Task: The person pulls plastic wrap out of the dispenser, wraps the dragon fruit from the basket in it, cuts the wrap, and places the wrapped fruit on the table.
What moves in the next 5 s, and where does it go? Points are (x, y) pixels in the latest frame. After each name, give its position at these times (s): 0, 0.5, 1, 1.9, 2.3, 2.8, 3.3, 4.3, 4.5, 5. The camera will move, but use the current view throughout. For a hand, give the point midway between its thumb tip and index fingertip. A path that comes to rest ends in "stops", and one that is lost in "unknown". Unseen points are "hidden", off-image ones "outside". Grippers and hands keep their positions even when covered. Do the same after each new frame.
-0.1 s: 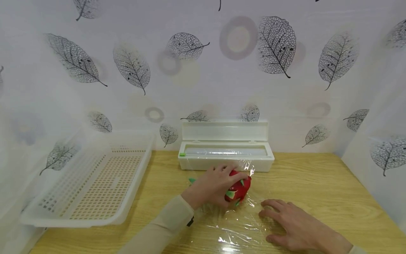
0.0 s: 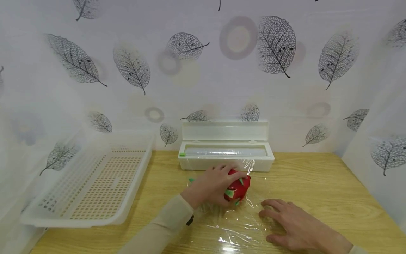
clear plastic wrap sheet: (226, 211) (226, 211) (226, 211) (226, 211) (226, 211) (226, 211) (226, 211) (231, 207) (231, 203) (232, 196)
left hand: (242, 190) (235, 188) (232, 186) (211, 198) (196, 237) (178, 250) (179, 247) (182, 226) (183, 220) (181, 208)
right hand: (262, 228) (262, 228) (263, 229) (263, 227) (264, 227) (271, 229) outside (281, 253) (282, 242) (286, 217)

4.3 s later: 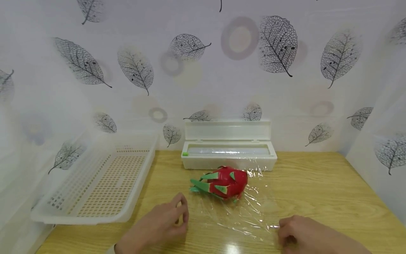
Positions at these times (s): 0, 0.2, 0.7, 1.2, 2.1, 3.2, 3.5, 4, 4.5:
clear plastic wrap sheet: (233, 205) (233, 202) (234, 194) (233, 184) (231, 180) stops
left hand: (185, 223) (186, 218) (183, 205) (183, 194) (186, 167) (194, 168) (197, 171) (193, 164) (205, 168)
right hand: (283, 252) (285, 240) (288, 215) (290, 195) (279, 175) (267, 170) (263, 171) (261, 167) (257, 163)

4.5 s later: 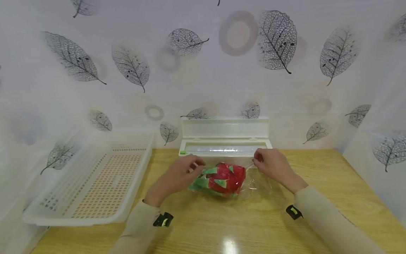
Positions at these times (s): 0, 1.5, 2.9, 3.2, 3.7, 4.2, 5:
left hand: (203, 166) (204, 166) (191, 153) (190, 154) (188, 154) (186, 152) (183, 152)
right hand: (255, 161) (251, 171) (245, 167) (243, 160) (220, 148) (200, 148) (188, 154)

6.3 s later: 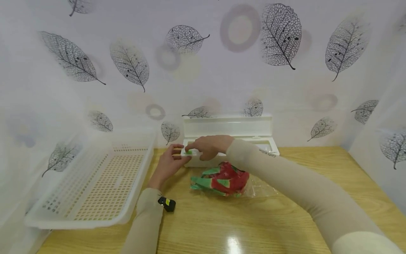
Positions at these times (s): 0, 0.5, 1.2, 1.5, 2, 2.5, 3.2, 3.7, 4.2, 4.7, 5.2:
green slide cutter: (189, 152) (190, 153) (192, 153) (193, 153) (196, 153) (197, 152) (196, 152) (196, 153) (197, 153) stops
left hand: (187, 152) (187, 153) (187, 154) (187, 154) (188, 154) (189, 152) (193, 156) (192, 156) (192, 156) (191, 155) (193, 158)
right hand: (193, 156) (193, 156) (195, 155) (195, 156) (197, 155) (201, 148) (198, 152) stops

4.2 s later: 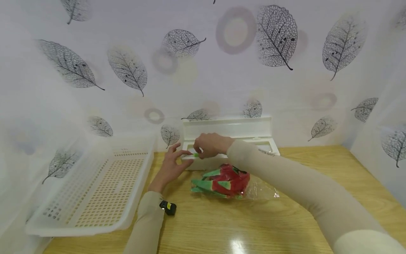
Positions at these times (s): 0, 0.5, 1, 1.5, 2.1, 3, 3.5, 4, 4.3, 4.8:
green slide cutter: (197, 155) (199, 155) (199, 155) (200, 154) (201, 154) (202, 155) stops

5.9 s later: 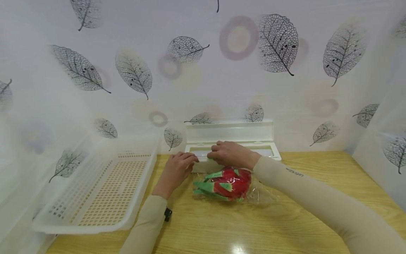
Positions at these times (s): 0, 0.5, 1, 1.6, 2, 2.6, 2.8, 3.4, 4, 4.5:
green slide cutter: (211, 157) (214, 156) (217, 157) (219, 157) (221, 156) (223, 156) (223, 156) (226, 156) stops
right hand: (213, 160) (213, 160) (216, 161) (218, 162) (221, 162) (222, 161) (222, 162) (224, 162) stops

